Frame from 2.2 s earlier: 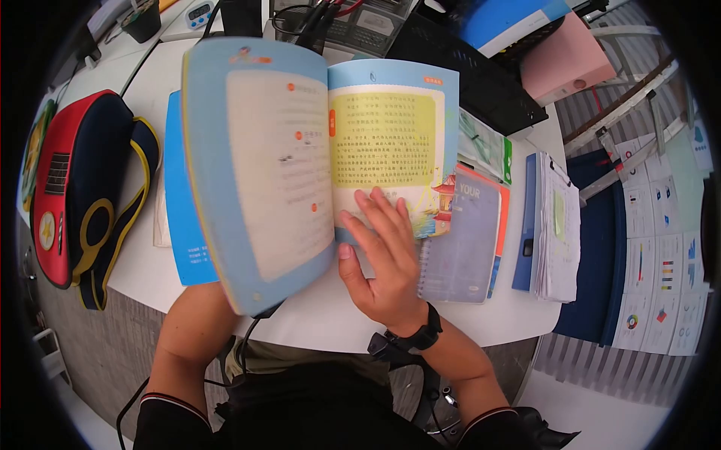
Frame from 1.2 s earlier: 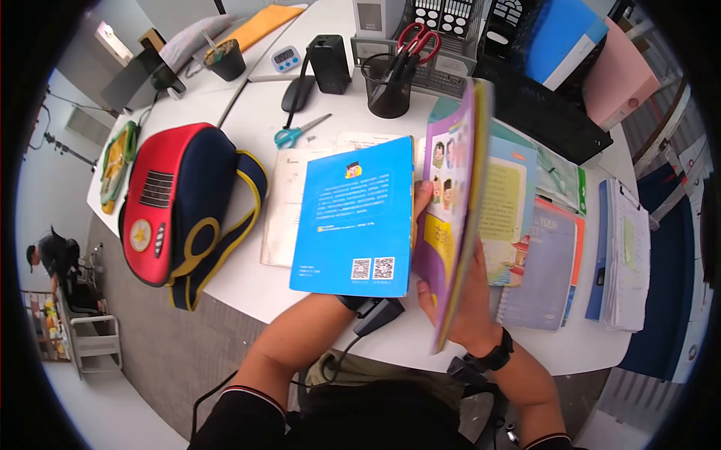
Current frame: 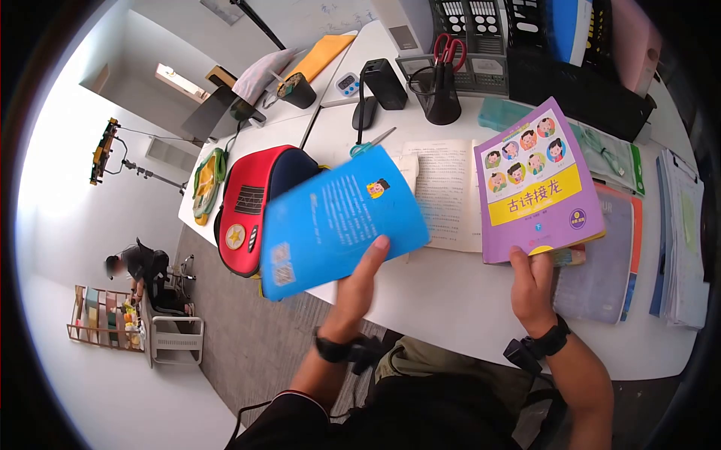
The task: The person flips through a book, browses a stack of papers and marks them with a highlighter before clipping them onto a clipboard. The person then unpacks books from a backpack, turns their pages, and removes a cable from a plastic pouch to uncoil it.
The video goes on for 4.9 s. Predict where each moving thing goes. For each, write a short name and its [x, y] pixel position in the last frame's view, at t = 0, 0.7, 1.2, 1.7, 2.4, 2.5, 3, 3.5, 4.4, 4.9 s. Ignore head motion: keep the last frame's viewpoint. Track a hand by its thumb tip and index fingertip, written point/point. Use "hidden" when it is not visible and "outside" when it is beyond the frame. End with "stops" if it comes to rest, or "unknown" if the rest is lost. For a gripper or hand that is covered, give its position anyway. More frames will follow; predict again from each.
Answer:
purple poetry book: [537, 186] [535, 187] [555, 179] [498, 206] [430, 249] [423, 250] [441, 252] [464, 240] [441, 245] [442, 247]
blue poetry book: [341, 223] [174, 146] [343, 218] [393, 263] hidden hidden hidden hidden hidden hidden
left hand: [380, 236]/[380, 214] [189, 197]/[193, 190] [284, 221]/[281, 197] [361, 240]/[373, 230] [400, 268]/[408, 251] [373, 338]/[379, 327] [397, 322]/[414, 294] [401, 156]/[431, 131] [393, 153]/[395, 184] [394, 153]/[396, 186]
right hand: [517, 247]/[511, 241] [514, 247]/[509, 238] [537, 255]/[531, 236] [498, 307]/[490, 281] [457, 360]/[452, 326] [456, 365]/[447, 333] [445, 338]/[429, 335] [455, 328]/[444, 319] [525, 216]/[544, 190] [533, 215]/[537, 205]

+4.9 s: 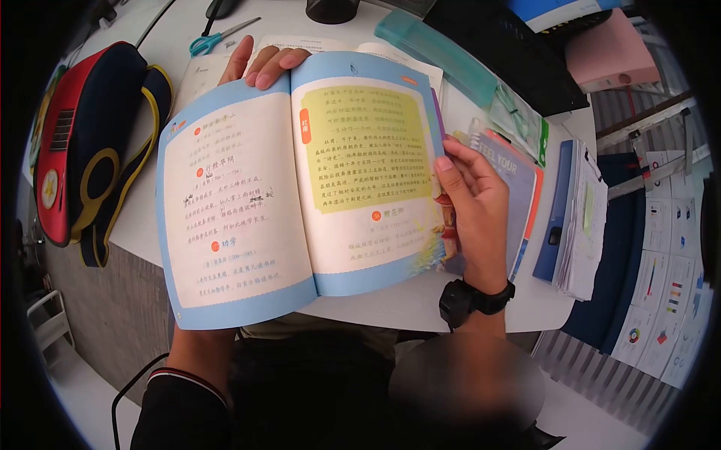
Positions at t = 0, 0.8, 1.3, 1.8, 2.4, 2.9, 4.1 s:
right hand: [442, 160]/[441, 146] [429, 165]/[450, 150] [426, 168]/[448, 150] [427, 167]/[446, 147] [386, 267]/[406, 148] [394, 295]/[397, 155] [402, 230]/[444, 138]

